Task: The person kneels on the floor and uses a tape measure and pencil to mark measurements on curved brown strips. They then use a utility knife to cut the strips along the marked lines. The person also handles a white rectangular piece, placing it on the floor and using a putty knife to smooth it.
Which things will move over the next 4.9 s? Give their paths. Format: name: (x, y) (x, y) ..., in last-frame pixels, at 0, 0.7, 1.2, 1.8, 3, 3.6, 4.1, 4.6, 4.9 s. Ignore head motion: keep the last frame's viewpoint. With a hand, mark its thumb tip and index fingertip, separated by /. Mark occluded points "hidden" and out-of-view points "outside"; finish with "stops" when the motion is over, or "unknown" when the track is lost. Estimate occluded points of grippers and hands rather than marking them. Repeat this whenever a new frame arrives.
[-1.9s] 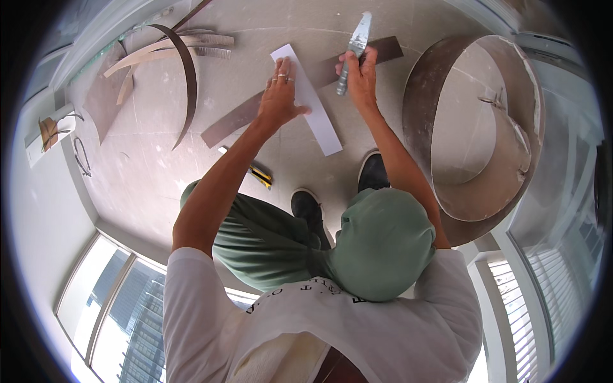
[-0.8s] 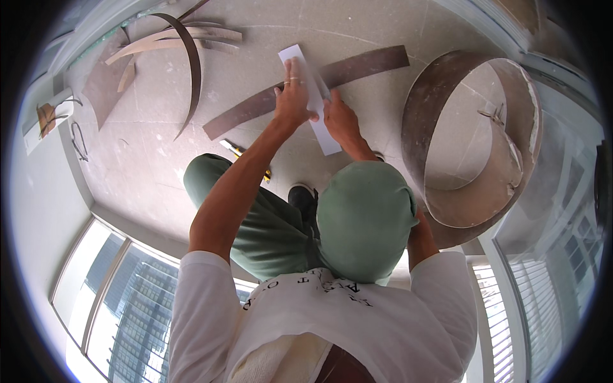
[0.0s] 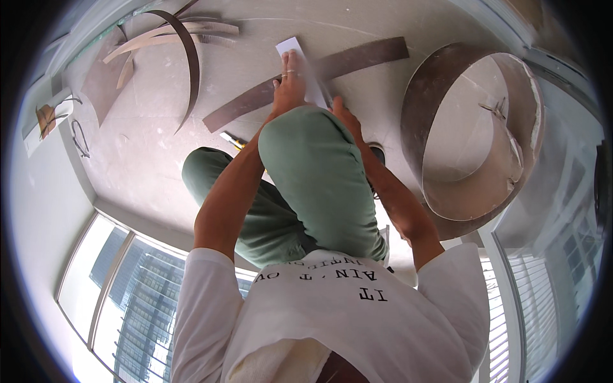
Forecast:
grey metal putty knife: (326, 95) (324, 81) (320, 79) (328, 97) (324, 91) (323, 85) (327, 99) (331, 114) (331, 114)
right hand: (328, 113)/(332, 106) (326, 96)/(333, 91) (323, 96)/(329, 95) (330, 113)/(335, 108) (328, 107)/(333, 103) (326, 97)/(333, 92) (335, 131)/(341, 124) (349, 68)/(349, 71) (319, 78)/(326, 70)

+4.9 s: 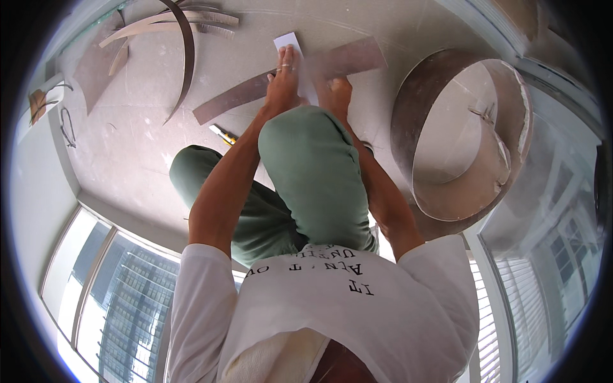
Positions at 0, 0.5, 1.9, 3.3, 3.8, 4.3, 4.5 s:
white rectangular strip: (306, 86) (309, 89) (281, 168) stops
long brown laminate strip: (241, 93) (243, 92) (241, 114) (234, 108) (252, 113) (263, 115) (255, 130)
yellow utility knife: (228, 138) (228, 138) (238, 152) (292, 129) (286, 77) (301, 73) (264, 92)
left hand: (304, 103)/(296, 52) (311, 98)/(308, 52) (235, 115)/(240, 107) (220, 119)/(223, 108) (232, 115)/(241, 107) (237, 116)/(243, 109) (260, 126)/(261, 121)
right hand: (314, 75)/(321, 68) (304, 112)/(323, 84) (248, 156)/(236, 135) (308, 132)/(301, 117) (286, 91)/(285, 66) (299, 84)/(300, 60) (271, 97)/(270, 69)

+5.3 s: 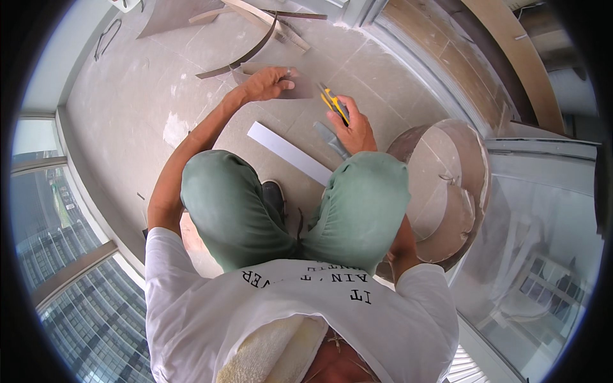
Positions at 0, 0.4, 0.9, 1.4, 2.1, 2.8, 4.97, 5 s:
long brown laminate strip: (290, 90) (290, 98) (286, 100) (285, 102) (273, 79) (213, 111) (226, 137) (226, 137)
short brown laminate piece: hidden hidden hidden hidden (299, 68) (295, 80) (298, 101) (296, 107)
yellow utility knife: (335, 104) (337, 114) (336, 118) (333, 122) (300, 145) (357, 124) stops
left hand: (291, 84)/(296, 81) (287, 91)/(301, 85) (284, 93)/(297, 86) (282, 96)/(292, 91) (277, 82)/(284, 78) (216, 90)/(221, 85) (220, 108)/(214, 97) (219, 110)/(216, 100)
right hand: (330, 114)/(338, 101) (335, 124)/(341, 111) (331, 129)/(336, 116) (328, 132)/(333, 121) (300, 154)/(304, 140) (294, 120)/(292, 98) (318, 112)/(314, 102) (319, 110)/(312, 102)

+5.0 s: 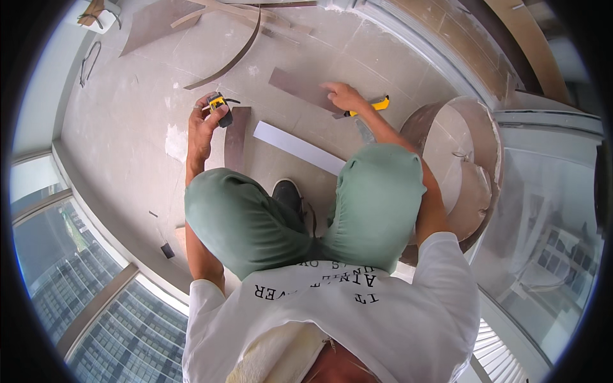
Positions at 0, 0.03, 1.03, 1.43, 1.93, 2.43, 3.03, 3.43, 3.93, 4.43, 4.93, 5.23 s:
short brown laminate piece: (305, 90) (304, 96) (327, 94) (328, 88) (317, 95) stops
yellow and black tape measure: (220, 109) (222, 112) (395, 88) (395, 86) (374, 68) (379, 71) (372, 68) (353, 61) (352, 62) (353, 61) (354, 60) (356, 58)
left hand: (224, 110)/(217, 98) (225, 112)/(220, 101) (333, 47)/(330, 51) (333, 70)/(332, 71) (318, 76)/(310, 73) (317, 77)/(307, 74) (318, 77)/(310, 54) (317, 78)/(314, 55) (318, 77)/(321, 58) stops
right hand: (327, 99)/(322, 89) (328, 97)/(319, 89) (383, 108)/(388, 90) (383, 106)/(389, 91) (374, 86)/(372, 71) (378, 91)/(377, 74) (368, 87)/(370, 71) (348, 81)/(351, 66) (348, 83)/(351, 65) (349, 82)/(350, 65) (352, 79)/(351, 63) (368, 80)/(374, 63)

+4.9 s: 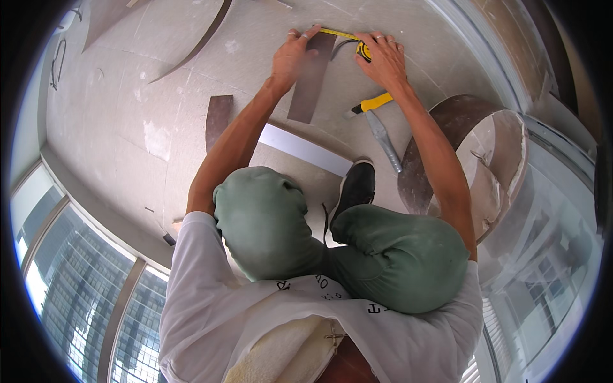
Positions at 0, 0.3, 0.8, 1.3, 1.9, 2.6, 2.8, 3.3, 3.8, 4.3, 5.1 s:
yellow pencil: hidden hidden hidden hidden (387, 36) (349, 43) (348, 43) (345, 44) (345, 45) (345, 45) (375, 55)
right hand: (359, 56)/(360, 34) (380, 61)/(391, 40) (381, 61)/(394, 40) (483, 346)/(500, 355) (370, 27)/(370, 26) (337, 40)/(342, 37) (336, 40)/(341, 37) (333, 40)/(340, 38) (333, 40)/(339, 38) (335, 39)/(339, 38) (360, 61)/(368, 44)

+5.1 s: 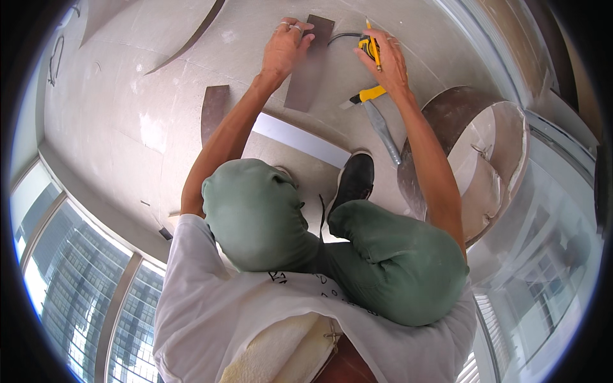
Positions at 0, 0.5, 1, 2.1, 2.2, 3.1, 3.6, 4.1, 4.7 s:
short brown laminate piece: (309, 63) (309, 56) (309, 56) (313, 34) stops
yellow and black tape measure: (369, 47) (338, 80) (331, 110) (381, 79) (380, 76) (374, 60) stops
yellow pencil: (374, 44) (345, 67) (335, 85) (374, 66) (372, 64) (376, 54) (377, 54) stops
left hand: (312, 37)/(308, 26) (327, 72)/(330, 59) (304, 81)/(306, 78) (301, 48)/(295, 35) (302, 48)/(295, 35) (300, 43)/(289, 29) (310, 56)/(309, 50) (309, 67)/(311, 57) (312, 66)/(308, 60)
right hand: (359, 50)/(367, 33) (324, 80)/(334, 49) (318, 83)/(330, 72) (372, 69)/(371, 65) (371, 69)/(369, 64) (374, 61)/(373, 52) stops

